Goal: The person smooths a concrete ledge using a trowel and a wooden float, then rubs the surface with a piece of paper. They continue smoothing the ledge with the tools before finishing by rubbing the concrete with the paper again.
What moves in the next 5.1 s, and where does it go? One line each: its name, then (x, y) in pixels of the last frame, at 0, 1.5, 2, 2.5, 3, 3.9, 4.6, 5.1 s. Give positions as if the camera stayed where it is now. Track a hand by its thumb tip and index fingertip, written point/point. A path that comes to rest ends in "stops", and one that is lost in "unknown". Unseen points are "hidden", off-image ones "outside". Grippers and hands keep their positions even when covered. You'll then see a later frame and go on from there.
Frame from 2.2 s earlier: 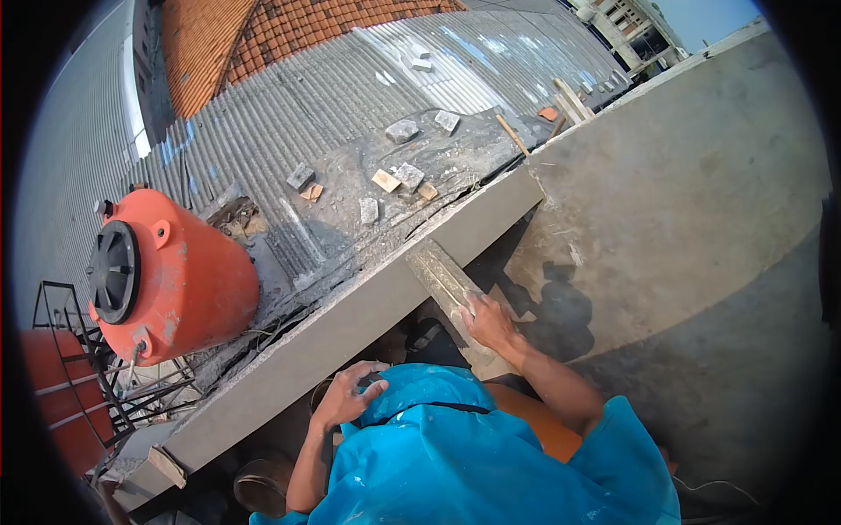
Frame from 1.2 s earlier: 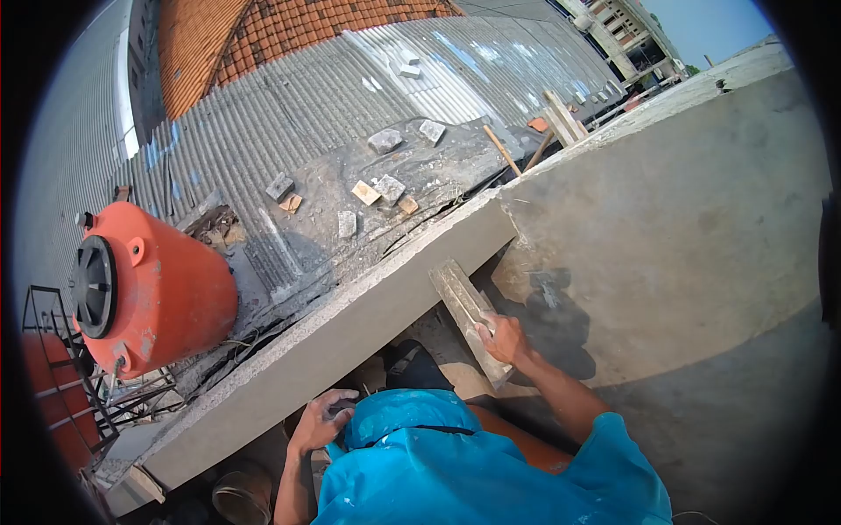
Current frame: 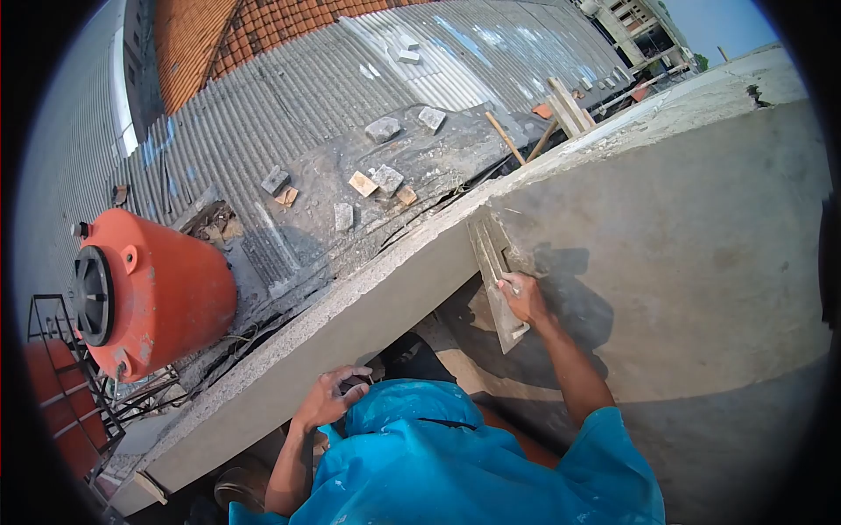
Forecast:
long cement-covered float trowel: (498, 280) (471, 330) (324, 360) (400, 256) (427, 240) (425, 243) (399, 249) (344, 282)
left hand: (369, 389)/(368, 374) (315, 415)/(312, 397) (324, 380)/(330, 359) (410, 247)/(397, 245) (431, 235)/(415, 235) (430, 231)/(408, 241) (405, 240)/(377, 248) (355, 275)/(333, 286)
right hand: (499, 287)/(501, 279) (472, 335)/(483, 327) (346, 443)/(341, 413) (460, 417)/(463, 414) (472, 409)/(470, 416) (462, 415)/(458, 416) (458, 409)/(454, 413) (449, 412)/(445, 411)

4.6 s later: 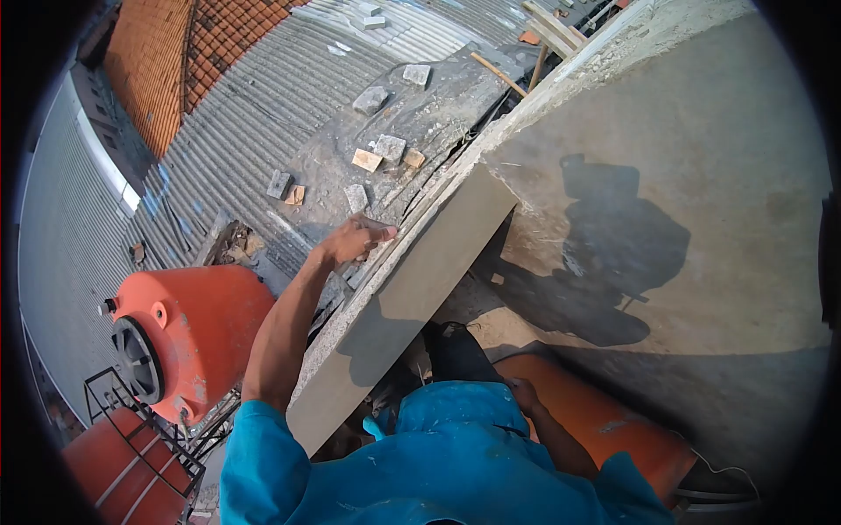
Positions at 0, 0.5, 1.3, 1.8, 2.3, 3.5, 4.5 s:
long cement-covered float trowel: (392, 241) (345, 292) (338, 335) (327, 351) (319, 363) (383, 428) (507, 228)
left hand: (395, 230)/(368, 247) (353, 282)/(336, 299) (334, 336)/(329, 335) (320, 356)/(321, 345) (309, 368)/(310, 356) (373, 450)/(385, 430) (352, 453)/(354, 450)
right hand: (503, 382)/(500, 386) (494, 387)/(491, 386) (478, 408)/(476, 406) (475, 410)/(473, 409) (472, 409)/(469, 407) (403, 452)/(370, 435) (506, 228)/(529, 219)

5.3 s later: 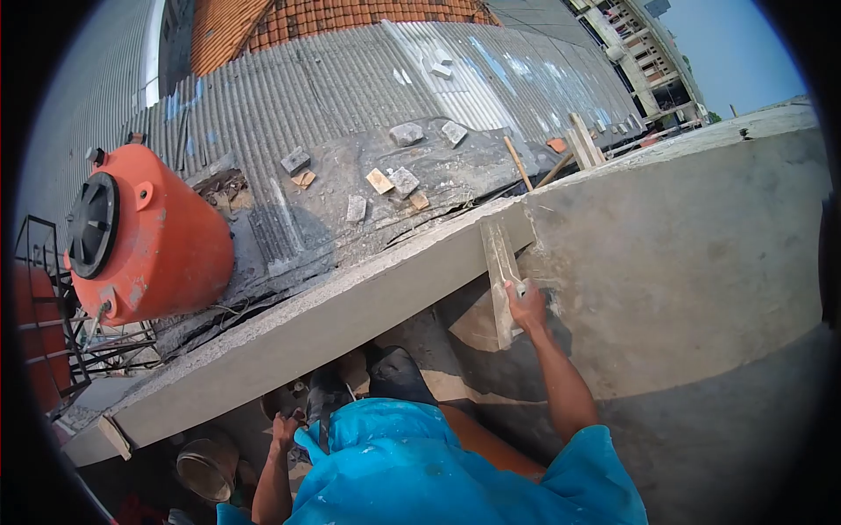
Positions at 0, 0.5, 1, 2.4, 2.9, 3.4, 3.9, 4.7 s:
long cement-covered float trowel: (505, 281) (460, 315) (435, 317) (405, 338) (414, 333) (483, 245) (439, 248) (520, 200)
left hand: (300, 411)/(301, 413) (288, 402)/(293, 405) (287, 413)/(289, 418) (301, 402)/(293, 401) (304, 401)/(292, 402) (297, 410)/(294, 409) (332, 408)/(336, 406) (340, 409)/(345, 410)
right hand: (505, 286)/(519, 288) (466, 322)/(484, 323) (437, 326)/(458, 325) (411, 350)/(435, 344) (426, 343)/(448, 334) (505, 244)/(510, 240) (429, 241)/(445, 233) (513, 194)/(539, 190)

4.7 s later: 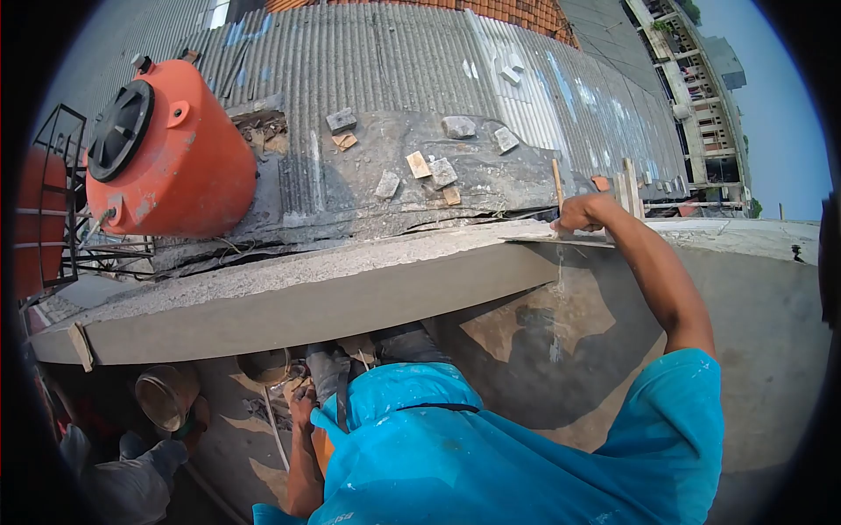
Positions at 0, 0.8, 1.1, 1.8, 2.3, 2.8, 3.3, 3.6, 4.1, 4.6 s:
long cement-covered float trowel: (559, 236) (575, 237) (572, 231) (557, 236) (553, 295) (521, 309) (447, 328) (336, 343) (235, 360) (164, 344)
left hand: (311, 386)/(315, 388) (305, 387)/(310, 389) (304, 384)/(310, 389) (298, 393)/(303, 397) (285, 395)/(289, 398) (273, 381)/(277, 380) (259, 385)/(263, 383) (261, 390)/(264, 387) (214, 398)/(220, 392) (100, 383)/(108, 384)
right hand: (553, 228)/(580, 232) (567, 227)/(591, 236) (564, 220)/(589, 228) (557, 228)/(580, 235) (554, 294)/(568, 302) (521, 310)/(532, 319) (446, 336)/(465, 341) (335, 360)/(361, 351) (236, 373)/(250, 354) (161, 359)/(167, 334)

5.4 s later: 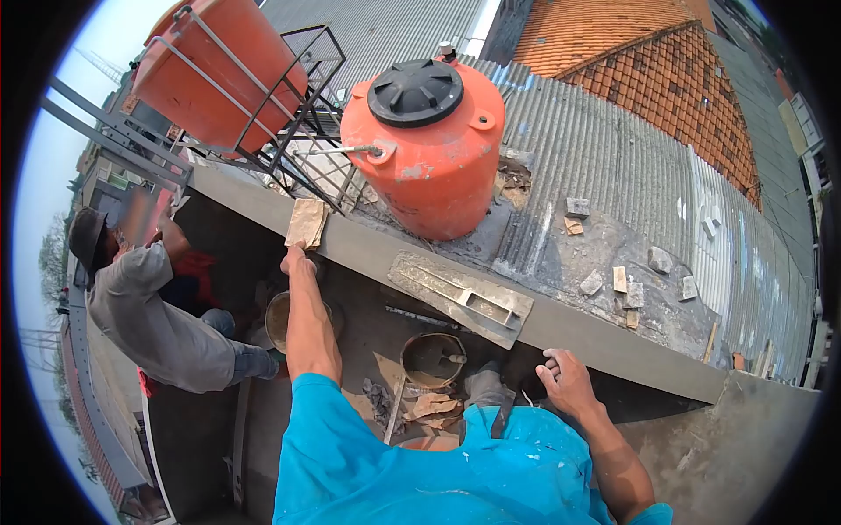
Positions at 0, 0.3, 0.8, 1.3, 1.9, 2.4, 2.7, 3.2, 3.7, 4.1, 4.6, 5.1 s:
folded brown paper: (306, 223) (302, 212) (579, 332) (683, 310) (653, 333) (669, 334) (721, 352) (714, 351) (709, 355) (739, 359) (655, 361) (636, 355)
left hand: (304, 241)/(299, 249) (295, 234)/(289, 229) (551, 340)/(545, 321) (573, 411)/(570, 399) (504, 428)/(502, 425) (499, 417)/(497, 419) (498, 432)/(496, 434) (498, 439)/(499, 440) (499, 436)/(498, 437) (500, 428)/(502, 429) (477, 398)/(477, 400) (460, 393)/(462, 397)
right hand: (537, 371)/(544, 355) (537, 382)/(542, 365) (568, 382)/(566, 347) (687, 321)/(684, 309) (653, 342)/(662, 342) (669, 342)/(671, 341) (720, 359)/(724, 359) (712, 355)/(716, 354) (705, 361)/(710, 357) (732, 364)/(737, 355) (630, 377)/(644, 350) (612, 373)/(625, 343)

